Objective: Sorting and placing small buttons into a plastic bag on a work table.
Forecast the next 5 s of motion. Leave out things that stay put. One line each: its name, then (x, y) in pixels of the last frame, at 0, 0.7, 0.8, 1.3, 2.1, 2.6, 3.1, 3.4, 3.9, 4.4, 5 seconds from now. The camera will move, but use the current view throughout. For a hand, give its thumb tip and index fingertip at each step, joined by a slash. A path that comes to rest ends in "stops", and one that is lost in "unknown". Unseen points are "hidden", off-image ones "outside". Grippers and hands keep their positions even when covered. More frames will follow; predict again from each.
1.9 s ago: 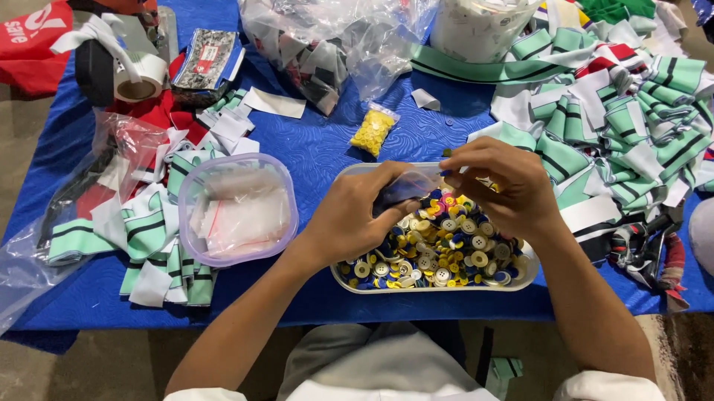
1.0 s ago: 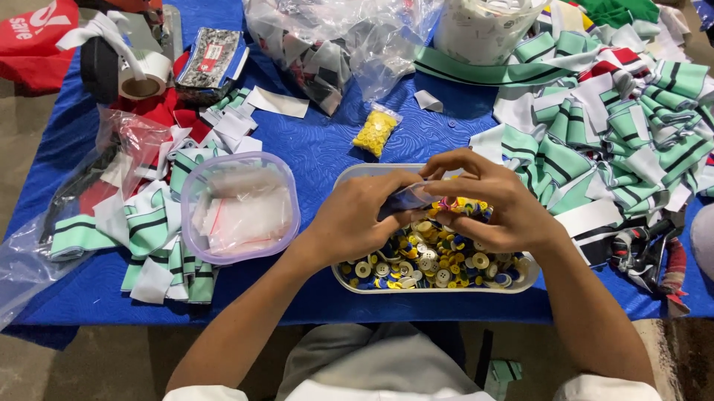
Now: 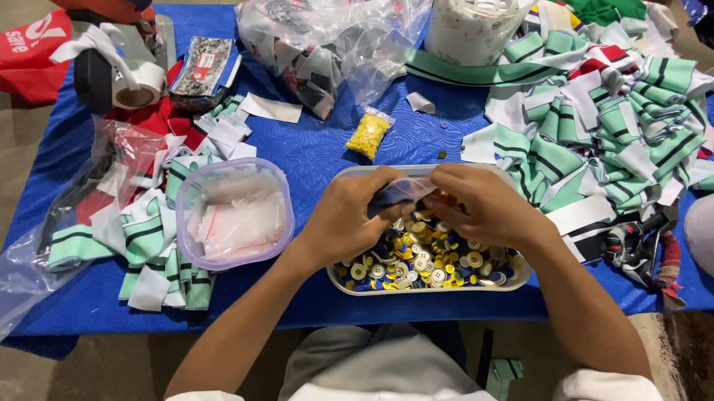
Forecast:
small clear zip bag of blue buttons: (398, 194) (400, 190) (396, 186) (390, 175) (393, 186) (392, 186) (393, 188) (391, 188) (394, 188) (399, 196) (398, 203)
small blue button: hidden hidden hidden hidden hidden (432, 175) (434, 179) (433, 177) (423, 186) (433, 191) hidden
left hand: (410, 207)/(412, 185) (418, 199)/(422, 181) (414, 196)/(416, 180) (409, 182)/(404, 159) (416, 199)/(410, 176) (412, 197)/(411, 180) (414, 199)/(411, 184) (413, 200)/(410, 184) (415, 200)/(411, 186) (415, 218)/(410, 187) (418, 225)/(417, 190)
right hand: (435, 204)/(426, 197) (422, 207)/(412, 197) (416, 211)/(415, 205) (415, 216)/(405, 200) (433, 197)/(423, 198) (433, 180)/(417, 188) (439, 178)/(420, 182) (438, 177)/(420, 183) (433, 185)/(413, 185) (438, 192)/(419, 184) (429, 200)/(411, 194)

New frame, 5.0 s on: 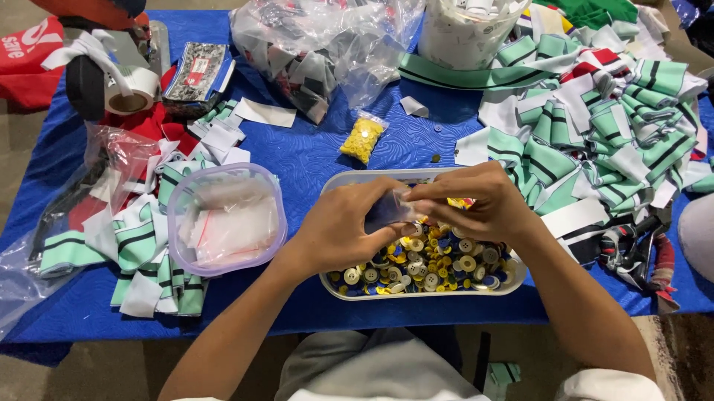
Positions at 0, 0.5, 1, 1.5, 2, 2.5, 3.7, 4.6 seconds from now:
small clear zip bag of blue buttons: (389, 208) (387, 188) (387, 186) (383, 186) (384, 186) (383, 187) (393, 202) (380, 193)
left hand: (409, 230)/(409, 195) (402, 210)/(399, 167) (400, 207)/(398, 160) (397, 199)/(399, 163) (397, 200)/(399, 162) (396, 201)/(398, 163) (408, 215)/(400, 196) (401, 207)/(398, 184)
right hand: (420, 205)/(402, 199) (418, 188)/(405, 185) (408, 244)/(391, 229) (422, 191)/(402, 187) (416, 221)/(403, 201) (417, 221)/(396, 208) (426, 189)/(422, 182) (432, 191)/(411, 193)

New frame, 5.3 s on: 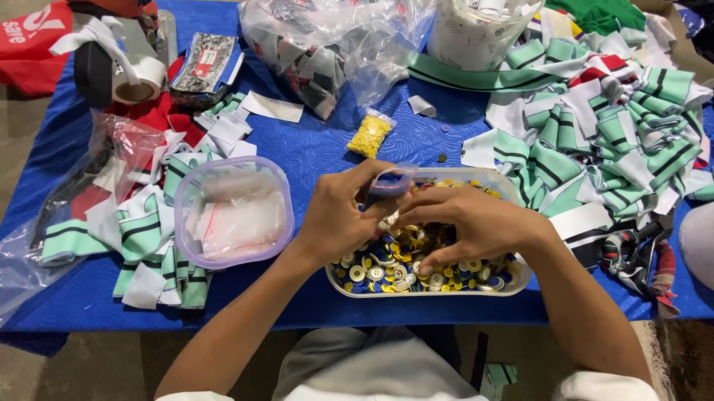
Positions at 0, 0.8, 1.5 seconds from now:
left hand: (407, 198)/(409, 174) (397, 188)/(389, 159) (409, 201)/(399, 180)
right hand: (414, 273)/(393, 226) (420, 217)/(407, 205) (418, 220)/(409, 207)

